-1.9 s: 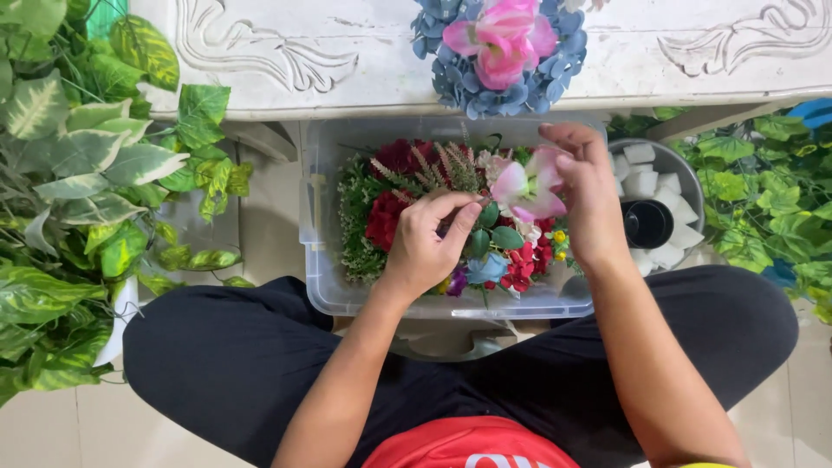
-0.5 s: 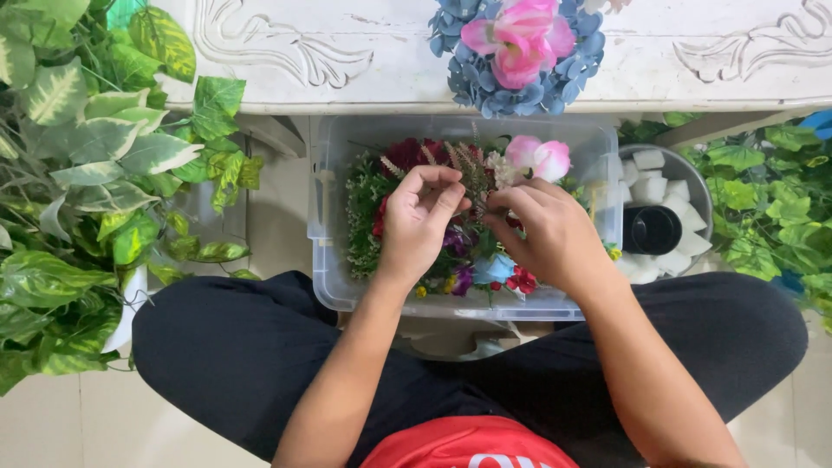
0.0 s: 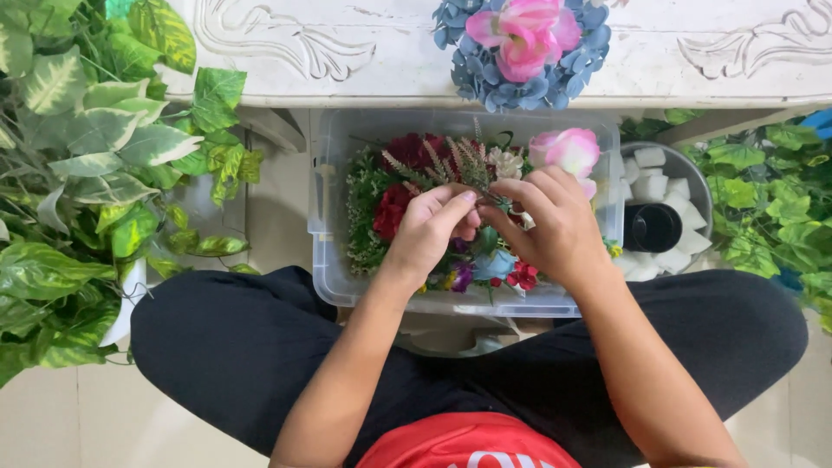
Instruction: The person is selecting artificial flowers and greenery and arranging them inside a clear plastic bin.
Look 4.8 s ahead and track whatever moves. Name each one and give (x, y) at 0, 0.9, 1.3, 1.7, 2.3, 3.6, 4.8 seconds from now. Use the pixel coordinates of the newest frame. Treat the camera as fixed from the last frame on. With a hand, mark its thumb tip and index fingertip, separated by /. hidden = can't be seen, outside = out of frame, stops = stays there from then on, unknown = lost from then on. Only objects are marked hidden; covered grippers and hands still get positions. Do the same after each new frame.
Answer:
pink artificial flower with wire stem: (563, 156) (521, 214) (501, 242) (498, 253) (532, 297) (566, 228) (460, 277)
left hand: (469, 195)/(479, 199) (494, 214)/(498, 198) (497, 223)/(507, 209) (500, 213)/(514, 192) (457, 190)/(486, 205) (465, 196)/(486, 197) (469, 183)/(474, 207)
right hand: (487, 199)/(492, 182) (508, 197)/(500, 188) (519, 201)/(508, 200) (522, 207)/(511, 207) (499, 235)/(505, 254) (467, 217)/(479, 231) (496, 189)/(484, 189)

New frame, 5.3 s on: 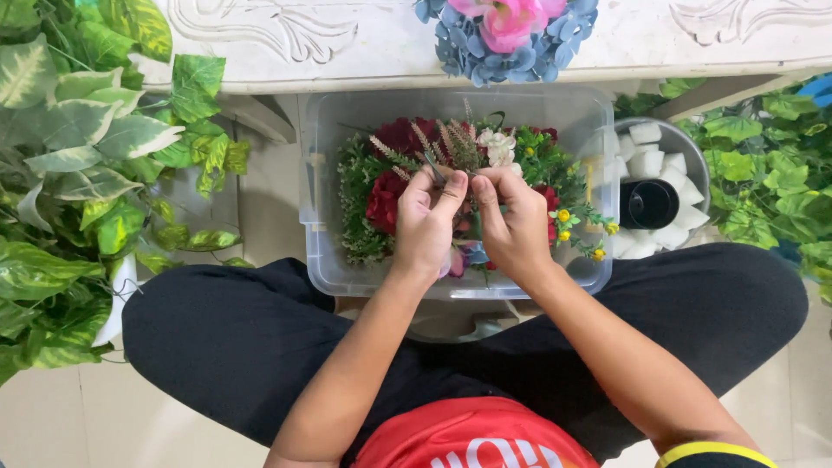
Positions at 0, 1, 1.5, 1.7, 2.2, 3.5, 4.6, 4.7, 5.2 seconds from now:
pink artificial flower with wire stem: (454, 261) (396, 233) (364, 217) (393, 244) (398, 252) (371, 222) (440, 255) (446, 258) (453, 249)
left hand: (459, 171)/(462, 183) (468, 174)/(468, 188) (462, 189)/(454, 206) (466, 189)/(465, 200) (474, 186)/(476, 191) (461, 184)/(461, 190) (459, 198)/(466, 189) (459, 199)/(463, 189) (465, 191)/(468, 184)
right hand: (482, 178)/(468, 184) (480, 183)/(476, 175) (494, 210)/(483, 214) (490, 197)/(486, 190) (501, 176)/(487, 179) (481, 185)/(475, 182) (473, 198)/(470, 172) (470, 199)/(467, 180) (471, 193)/(478, 187)

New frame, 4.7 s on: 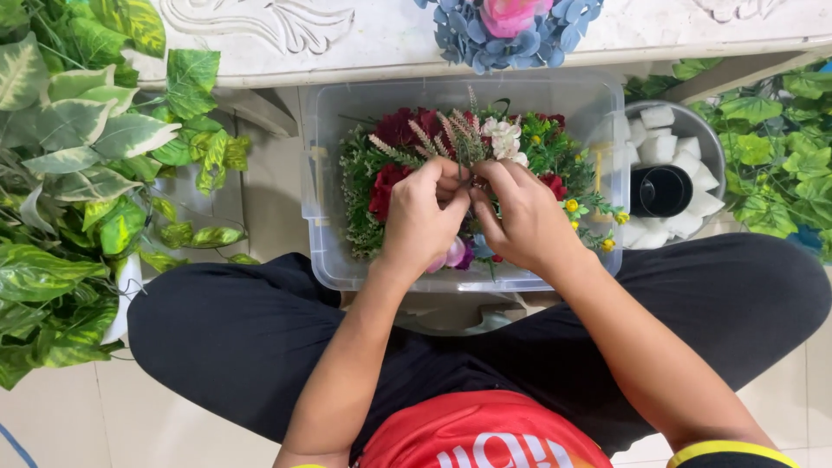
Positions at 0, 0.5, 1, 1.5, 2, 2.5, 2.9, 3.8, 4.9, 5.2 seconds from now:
pink artificial flower with wire stem: (450, 254) (457, 244) (465, 235) (473, 224) (370, 152) (394, 185) (391, 158) (406, 169) (344, 192) (342, 187)
left hand: (463, 192)/(466, 181) (468, 184)/(471, 177) (459, 182)/(483, 168) (453, 160)/(462, 173) (462, 167)/(445, 183) (460, 179)/(470, 193) (446, 199)/(474, 209) (447, 201)/(464, 219) (454, 208)/(460, 202) (466, 192)/(469, 186)
right hand: (473, 193)/(470, 173) (475, 186)/(481, 179) (472, 182)/(478, 177) (502, 160)/(485, 191) (511, 161)/(532, 193) (496, 169)/(486, 184) (498, 206)/(529, 233) (482, 217)/(497, 233) (487, 189)/(484, 191) (505, 178)/(500, 172)

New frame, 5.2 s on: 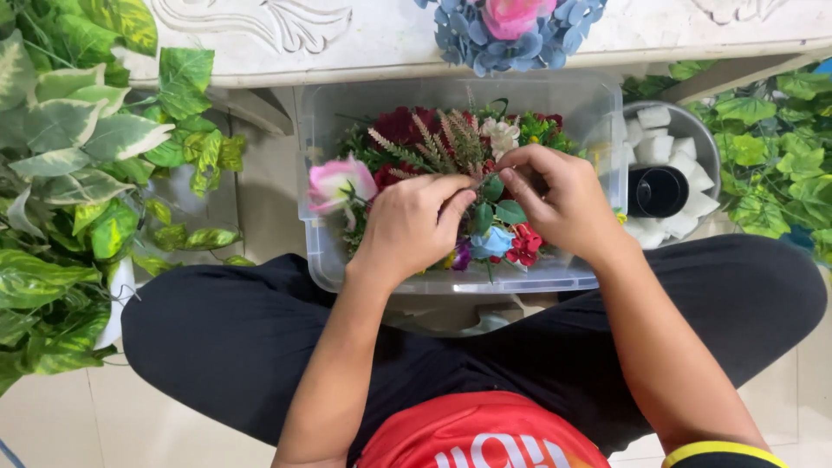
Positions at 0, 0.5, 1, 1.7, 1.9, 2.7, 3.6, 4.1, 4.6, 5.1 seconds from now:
pink artificial flower with wire stem: (342, 186) (343, 192) (362, 239) (336, 167) (329, 175) (315, 220) (324, 159) (324, 154) (346, 269) (316, 209)
left hand: (467, 192)/(470, 186) (455, 197)/(473, 196) (462, 196)/(475, 177) (444, 190)/(468, 200) (435, 186)/(458, 195) (451, 197)/(487, 175) (455, 217)/(468, 221) (468, 211)/(465, 220) (482, 196)/(495, 198) (490, 211)/(487, 201)
right hand: (506, 178)/(501, 171) (486, 195)/(489, 198) (488, 174)/(486, 179) (506, 191)/(487, 197) (498, 195)/(488, 186) (497, 190)/(502, 195) (493, 225)/(504, 236) (498, 232)/(515, 237) (504, 180)/(497, 185) (500, 210)/(516, 221)

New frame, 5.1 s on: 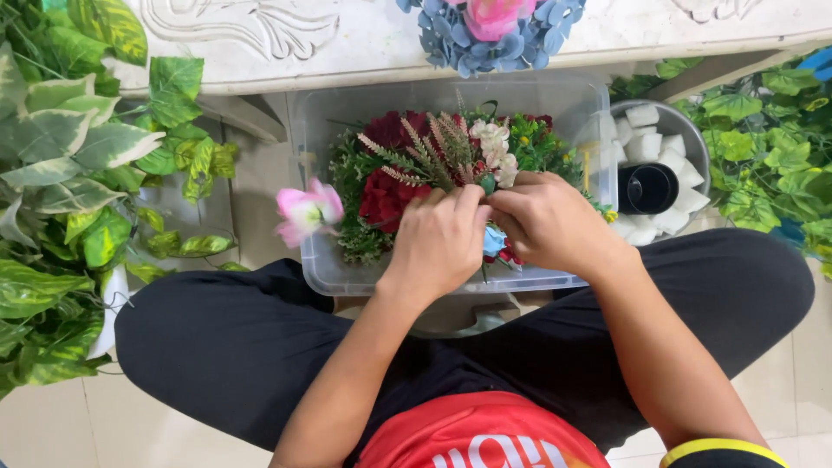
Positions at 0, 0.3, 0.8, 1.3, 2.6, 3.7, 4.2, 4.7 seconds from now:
pink artificial flower with wire stem: (309, 213) (323, 262) (328, 286) (327, 261) (331, 152) (305, 185) (329, 178) (296, 173)
left hand: (483, 211)/(480, 201) (471, 212)/(476, 212) (469, 213)/(467, 218) (472, 207)/(469, 210) (466, 187)/(470, 215) (465, 203)/(450, 217) (461, 222)/(447, 230) (442, 203)/(435, 211)
right hand: (493, 210)/(509, 221) (495, 207)/(512, 222) (486, 214)/(482, 218) (500, 199)/(497, 199) (491, 213)/(481, 231) (485, 205)/(502, 229) (484, 218)/(495, 230) (487, 197)/(489, 195)

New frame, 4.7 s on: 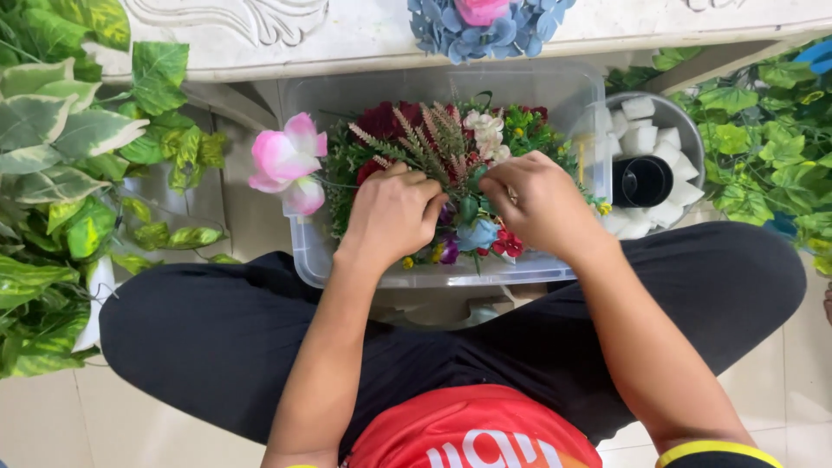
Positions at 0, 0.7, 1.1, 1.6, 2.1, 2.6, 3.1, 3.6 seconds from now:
pink artificial flower with wire stem: (290, 164) (317, 187) (332, 208) (385, 233) (438, 258) (449, 281) (464, 276) (476, 275)
left hand: (439, 194)/(432, 202) (439, 181)/(443, 175) (445, 175)/(450, 173) (448, 167)/(457, 159) (454, 170)/(455, 157) (461, 169)/(460, 142) (469, 172)/(475, 162) (462, 163)/(467, 174)
right hand: (485, 187)/(487, 185) (493, 177)/(499, 178) (496, 170)/(491, 169) (475, 177)/(461, 179) (447, 202)/(477, 138) (453, 202)/(464, 161) (462, 196)/(461, 192) (466, 196)/(452, 201)

